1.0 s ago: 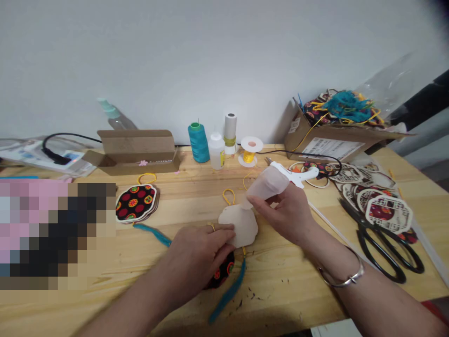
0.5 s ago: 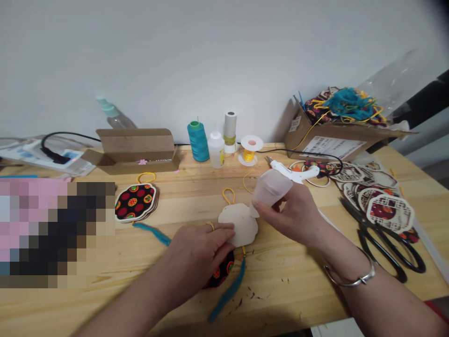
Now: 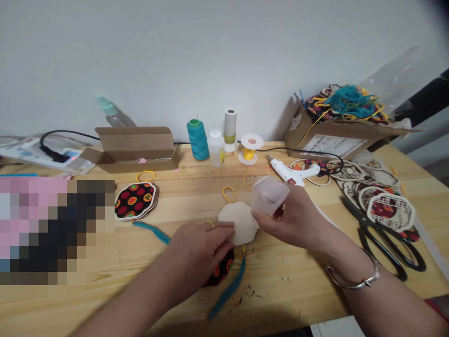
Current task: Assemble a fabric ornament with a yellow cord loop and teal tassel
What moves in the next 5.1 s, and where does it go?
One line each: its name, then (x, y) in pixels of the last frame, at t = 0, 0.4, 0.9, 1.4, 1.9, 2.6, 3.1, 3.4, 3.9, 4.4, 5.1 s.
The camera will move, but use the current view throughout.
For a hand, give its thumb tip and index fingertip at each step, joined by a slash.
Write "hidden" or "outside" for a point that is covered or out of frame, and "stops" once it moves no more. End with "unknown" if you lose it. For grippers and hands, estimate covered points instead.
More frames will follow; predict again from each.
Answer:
translucent glue squeeze bottle: (268, 198) (264, 205) (287, 174) (254, 203) (250, 206) (250, 209) (250, 205) (251, 204) (250, 207) (251, 210) (258, 209)
black fabric piece with red and orange pattern: (219, 265) (219, 265) (202, 258) (202, 265) (202, 272) stops
left hand: (233, 243)/(237, 236) (232, 242)/(238, 234) (217, 228)/(218, 226) unknown
right hand: (257, 212)/(261, 209) (255, 221)/(261, 220) (271, 180)/(271, 185) (234, 214)/(241, 204) (232, 217)/(239, 207) (231, 220)/(238, 211) (231, 217)/(239, 208) (232, 216)/(240, 209) (231, 218)/(239, 212) (233, 228)/(241, 221) (241, 229)/(244, 225)

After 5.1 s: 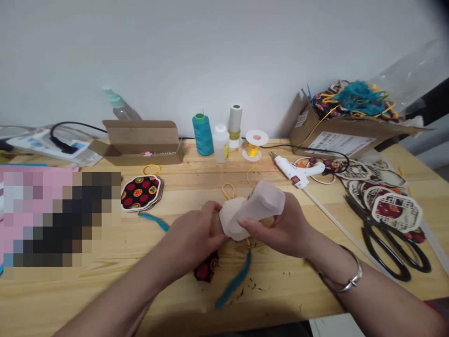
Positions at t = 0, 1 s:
right hand: (244, 222)/(248, 218) (246, 231)/(249, 226)

